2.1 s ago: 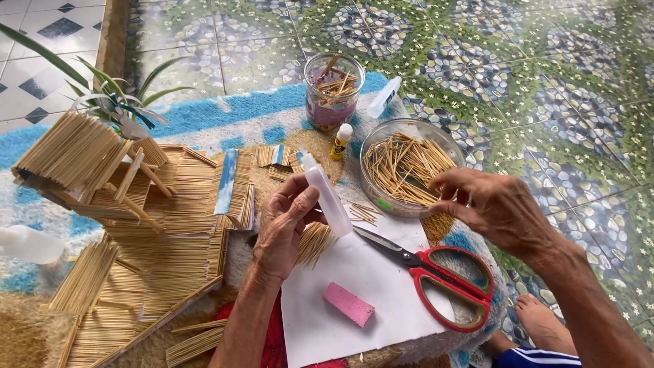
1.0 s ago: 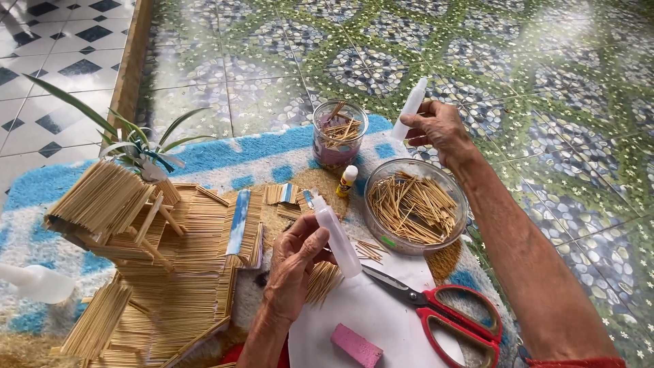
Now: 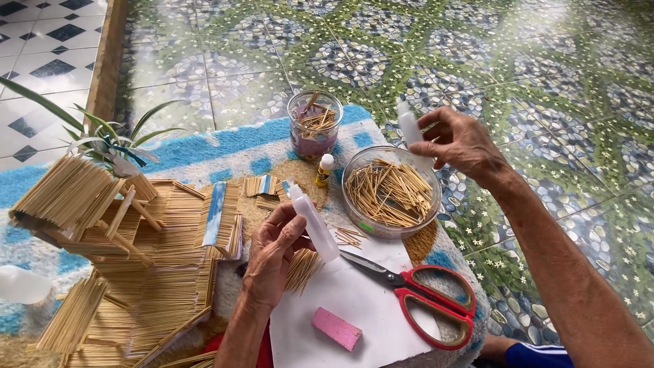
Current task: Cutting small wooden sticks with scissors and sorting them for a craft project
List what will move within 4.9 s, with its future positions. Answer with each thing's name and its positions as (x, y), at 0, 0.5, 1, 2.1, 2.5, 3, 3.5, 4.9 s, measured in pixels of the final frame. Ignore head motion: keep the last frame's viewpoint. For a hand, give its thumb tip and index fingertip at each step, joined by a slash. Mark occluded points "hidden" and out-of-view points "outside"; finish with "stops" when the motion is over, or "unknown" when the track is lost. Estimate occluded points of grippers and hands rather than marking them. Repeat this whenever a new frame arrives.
translucent white glue bottle: (315, 225) (313, 225) (314, 225) (312, 223) (328, 232) (434, 248) (423, 258) (428, 261)
translucent white glue bottle: (411, 131) (385, 151) (380, 120) (422, 247) (419, 243) stops
left hand: (302, 221)/(310, 209) (302, 220)/(310, 208) (302, 218)/(308, 209) (300, 218)/(307, 205) (318, 235)/(317, 213) (320, 234)/(332, 208) (321, 231)/(335, 210) (307, 221)/(314, 219)
right hand: (414, 151)/(420, 130) (390, 156)/(385, 143) (387, 128)/(385, 117) (433, 256)/(426, 240) (380, 259)/(379, 234) (452, 263)/(442, 235) (442, 270)/(435, 248) (413, 201)/(412, 201)

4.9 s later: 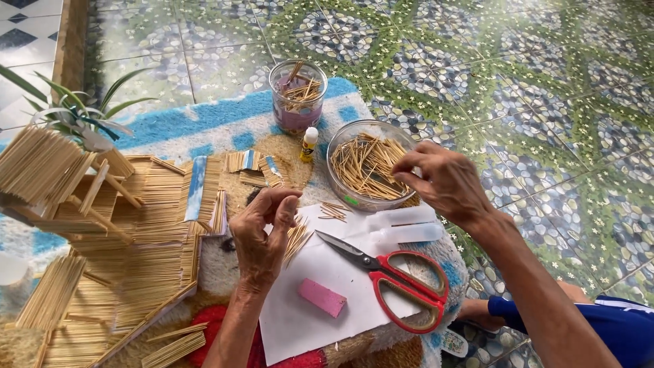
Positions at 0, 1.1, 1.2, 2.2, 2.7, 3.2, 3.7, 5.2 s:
left hand: (292, 195)/(299, 193) (280, 193)/(290, 193) stops
right hand: (398, 175)/(396, 175) (372, 166)/(381, 174) (378, 163)/(385, 173) (356, 141)/(360, 144) (351, 140)/(353, 142) (386, 108)/(387, 100) (359, 139)/(360, 129) (375, 152)/(375, 152)

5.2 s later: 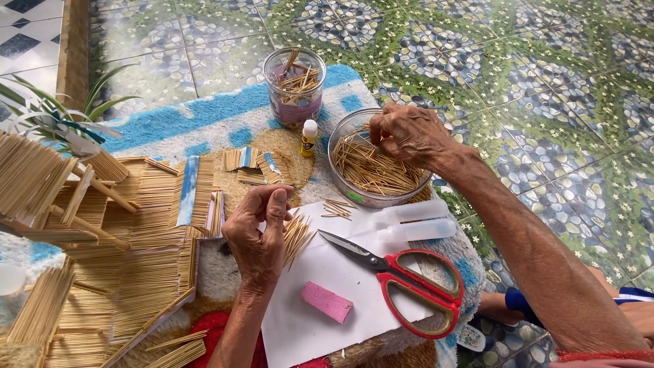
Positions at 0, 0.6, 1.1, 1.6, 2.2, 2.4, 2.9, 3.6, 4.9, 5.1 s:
right hand: (381, 143)/(381, 143) (379, 137)/(381, 140) (388, 150)/(396, 148) (400, 134)/(405, 134) (382, 166)/(382, 161) (385, 136)/(391, 135) (391, 119)/(392, 124) (391, 90)/(397, 94) (364, 150)/(373, 158) (377, 152)/(384, 159)

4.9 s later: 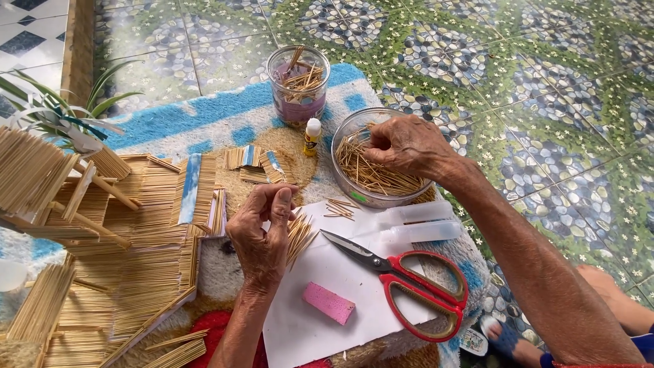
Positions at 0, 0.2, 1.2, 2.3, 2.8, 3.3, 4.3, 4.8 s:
left hand: (283, 187)/(294, 189) (282, 187)/(293, 189) (295, 193)/(299, 192) (290, 192)/(295, 189) (295, 196)/(296, 196) (287, 190)/(294, 189) stops
right hand: (368, 150)/(377, 158) (381, 152)/(388, 159) (369, 132)/(370, 134) (397, 140)/(391, 143) (384, 131)/(381, 134) (373, 137)/(377, 141) (392, 122)/(390, 117) (329, 33)/(336, 31)

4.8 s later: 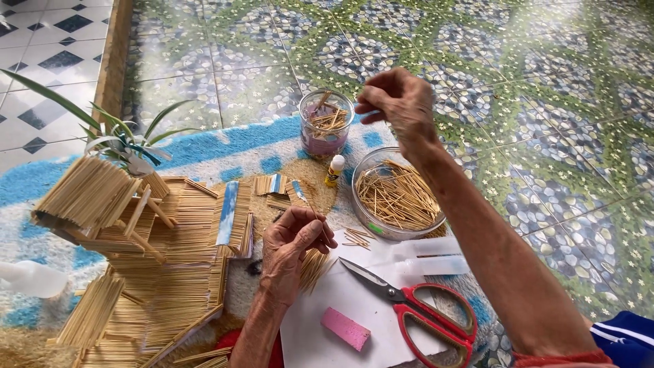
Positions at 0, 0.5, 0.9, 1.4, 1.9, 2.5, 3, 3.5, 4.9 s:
right hand: (362, 88)/(367, 85) (394, 120)/(392, 116) (382, 169)/(379, 169) (416, 183)/(422, 187) (338, 228)/(345, 231) (333, 232)/(342, 238) (337, 236)/(341, 235) (401, 181)/(404, 182) (317, 232)/(319, 226)

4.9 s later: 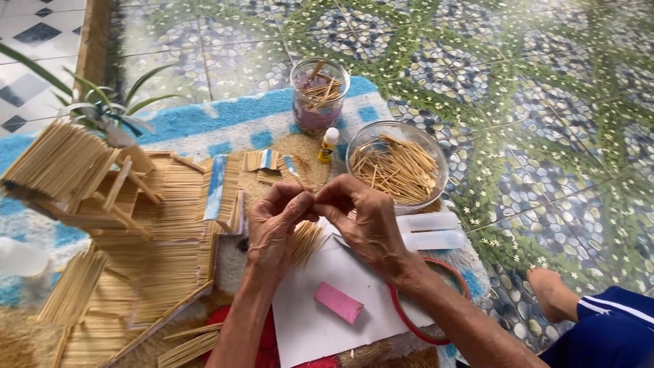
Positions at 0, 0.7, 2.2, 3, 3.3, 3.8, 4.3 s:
small bunch of thin wooden sticks: (308, 191) (309, 192) (325, 202) (319, 196) (319, 195) stops
left hand: (308, 195)/(303, 192) (306, 193)/(305, 192) (326, 202)/(325, 199) (319, 195)/(324, 193) (320, 196)/(325, 195) (322, 198)/(327, 194) (325, 198)/(327, 195)
right hand: (308, 206)/(311, 198) (389, 153)/(393, 158) (313, 191)/(320, 181) (401, 168)/(399, 168) (409, 168)/(411, 166) (409, 180)/(409, 181) (340, 217)/(343, 209)

